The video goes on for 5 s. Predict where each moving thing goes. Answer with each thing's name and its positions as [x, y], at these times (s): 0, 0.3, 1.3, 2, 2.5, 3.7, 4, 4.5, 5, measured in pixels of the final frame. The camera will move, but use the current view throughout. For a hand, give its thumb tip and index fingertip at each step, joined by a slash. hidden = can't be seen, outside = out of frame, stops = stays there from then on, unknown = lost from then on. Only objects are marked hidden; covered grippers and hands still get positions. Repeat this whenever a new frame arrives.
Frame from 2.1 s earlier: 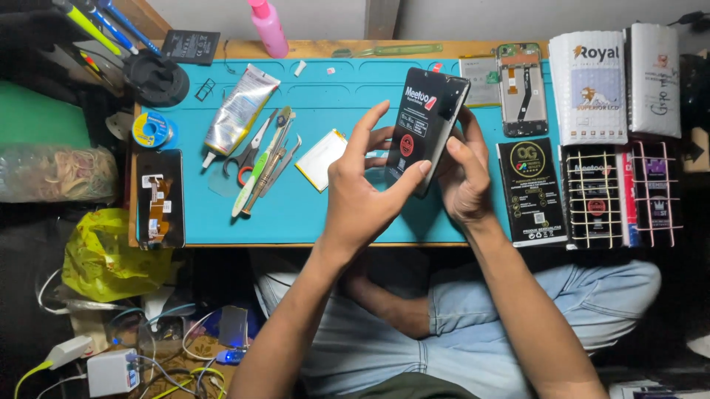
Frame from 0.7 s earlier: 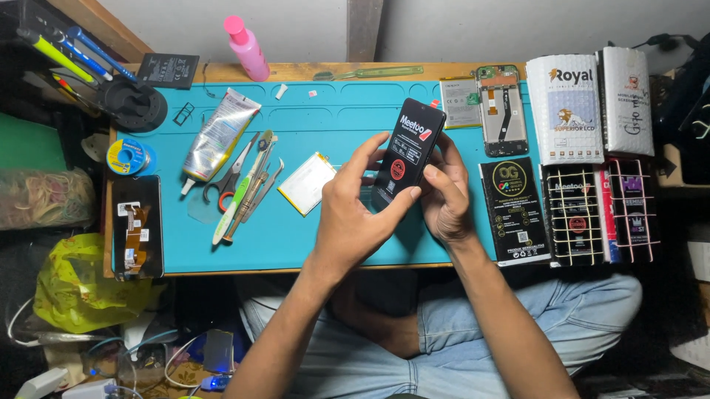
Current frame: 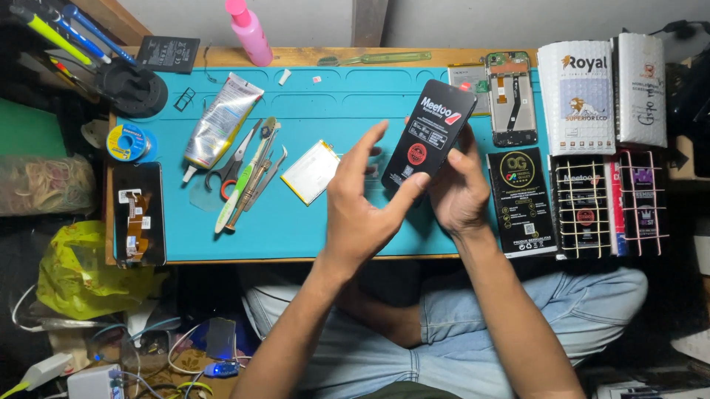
black smartphone with Meetoo screen film and open back: [428, 140] [445, 135] [439, 139] [427, 139] [403, 165] [404, 159] [391, 159] [380, 166] [457, 101]
left hand: [419, 177]/[380, 129] [394, 180]/[400, 178] [430, 184]/[424, 186] [419, 187]/[407, 188] [366, 115]/[379, 119] [371, 118]/[377, 123] [358, 113]/[368, 103] [374, 124]/[377, 123] [384, 131]/[388, 131]
right hand: [449, 149]/[449, 106] [473, 141]/[443, 107] [470, 139]/[437, 113] [423, 155]/[433, 115] [401, 182]/[404, 134] [409, 180]/[406, 137] [401, 181]/[389, 143] [403, 188]/[385, 151] [451, 123]/[464, 86]

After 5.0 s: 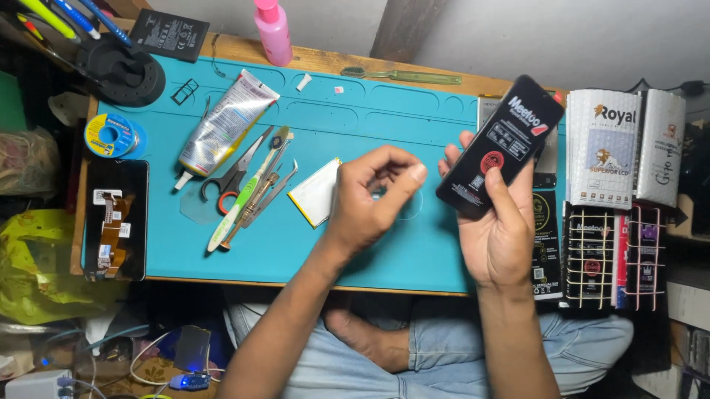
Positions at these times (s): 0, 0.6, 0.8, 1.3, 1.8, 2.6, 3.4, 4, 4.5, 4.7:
black smartphone with Meetoo screen film and open back: [500, 147] [485, 144] [480, 141] [493, 144] [489, 164] [485, 170] [431, 199] [431, 202] [443, 202] [458, 200]
left hand: [421, 170]/[423, 168] [438, 184]/[438, 192] [438, 179]/[432, 194] [463, 231]/[470, 213] [449, 268]/[485, 252] [435, 219]/[447, 216] [412, 146]/[419, 159] [437, 154]/[444, 150] [472, 156]/[473, 156] [447, 143]/[457, 135]
right hand: [492, 171]/[509, 131] [479, 167]/[507, 127] [467, 166]/[496, 120] [476, 168]/[510, 123] [473, 189]/[501, 128] [479, 177]/[496, 130] [421, 220]/[443, 157] [423, 225]/[440, 159] [432, 227]/[445, 161] [448, 217]/[466, 148]

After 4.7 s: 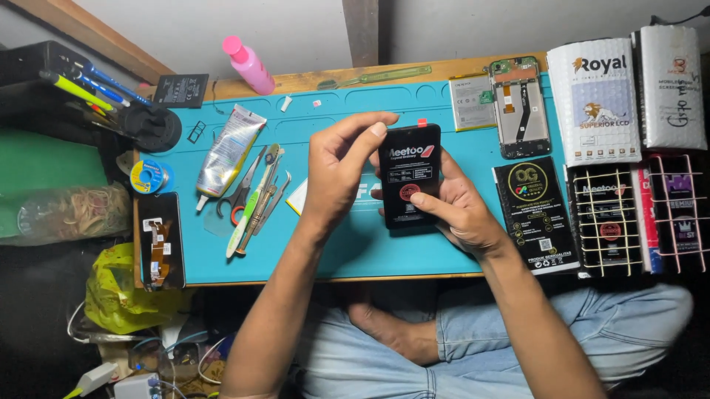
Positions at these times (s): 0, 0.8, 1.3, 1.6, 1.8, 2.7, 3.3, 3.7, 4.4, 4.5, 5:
black smartphone with Meetoo screen film and open back: [410, 180] [418, 165] [427, 167] [393, 173] [405, 189] [403, 213] [405, 214] [407, 214] [411, 216] [411, 217] [412, 225]
left hand: [383, 130]/[395, 122] [394, 157]/[361, 111] [392, 230]/[412, 204] [367, 225]/[363, 198] [380, 238]/[374, 214] [392, 213]/[378, 208] [395, 214]/[384, 215] [394, 215]/[384, 217] [397, 220]/[385, 218] [394, 220]/[383, 213] [393, 211]/[387, 201]
right hand: [407, 197]/[413, 131] [420, 179]/[430, 124] [427, 176]/[438, 126] [452, 169]/[433, 146] [448, 162]/[427, 153] [426, 190]/[429, 183] [406, 194]/[426, 182] [407, 195]/[428, 181] [416, 195]/[436, 180] [416, 196]/[434, 179] [408, 204]/[429, 180]

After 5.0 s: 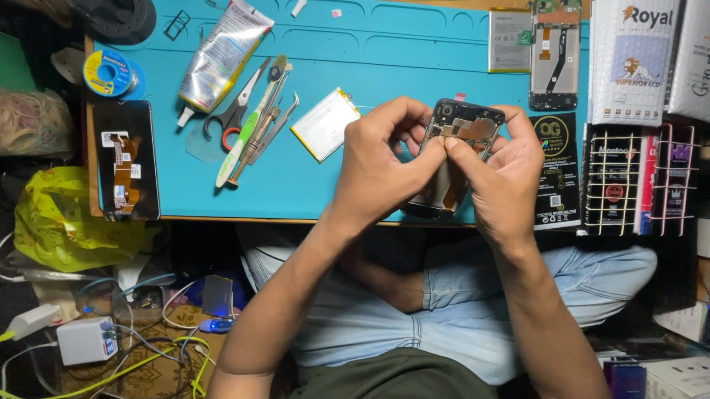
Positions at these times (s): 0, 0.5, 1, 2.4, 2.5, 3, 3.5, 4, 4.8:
black smartphone with Meetoo screen film and open back: [453, 160] [448, 156] [449, 132] [435, 145] [435, 145] [437, 148] [433, 142] [429, 140] [434, 152]
white phone battery with yellow edges: [327, 123] [327, 123] [333, 123] [426, 160] [426, 160] [432, 160] [429, 154] [425, 151] [428, 167]
left hand: [438, 140]/[435, 127] [435, 138]/[429, 127] [341, 143]/[330, 106] [409, 162]/[394, 135] [410, 167]/[400, 143] [416, 183]/[412, 147] [396, 192]/[403, 145] [398, 188]/[401, 142] [423, 171]/[417, 160]
right hand: [448, 138]/[476, 113] [444, 136]/[470, 109] [476, 133]/[469, 104] [433, 160]/[455, 108] [433, 161]/[454, 108] [444, 154]/[451, 108] [459, 183]/[455, 104] [456, 185]/[453, 99] [457, 153]/[461, 118]

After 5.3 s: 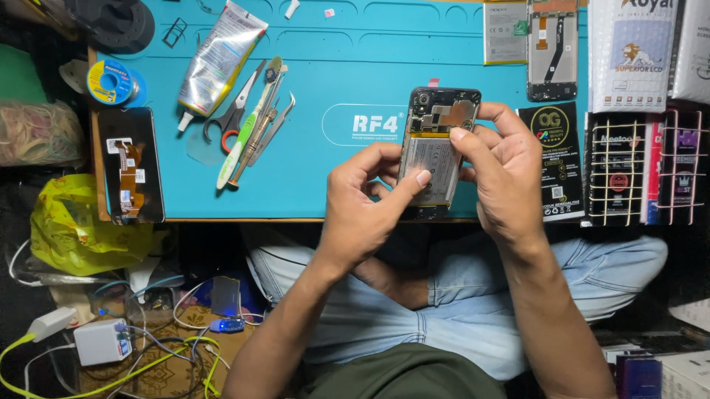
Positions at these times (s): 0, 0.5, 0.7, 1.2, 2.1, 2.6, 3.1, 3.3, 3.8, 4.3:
black smartphone with Meetoo screen film and open back: [435, 153] [435, 155] [437, 154] [430, 130] [438, 147] [425, 149] [414, 159] [412, 157] [424, 145] [435, 139]
white phone battery with yellow edges: [429, 170] [429, 172] [432, 169] hidden hidden [424, 163] [420, 182] [419, 182] [419, 161] hidden
left hand: [427, 172]/[418, 158] [427, 173]/[418, 160] [429, 172]/[420, 158] [437, 183]/[427, 152] [425, 150]/[391, 99] [409, 172]/[417, 149] [422, 141]/[420, 133] [421, 141]/[420, 139] [419, 164]/[393, 117] [440, 195]/[438, 132]
right hand: [452, 132]/[457, 111] [451, 133]/[457, 115] [452, 130]/[457, 114] [445, 155]/[449, 111] [439, 162]/[450, 118] [446, 151]/[454, 111] [419, 169]/[416, 143] [419, 167]/[415, 145] [436, 154]/[427, 132] [452, 136]/[445, 104]

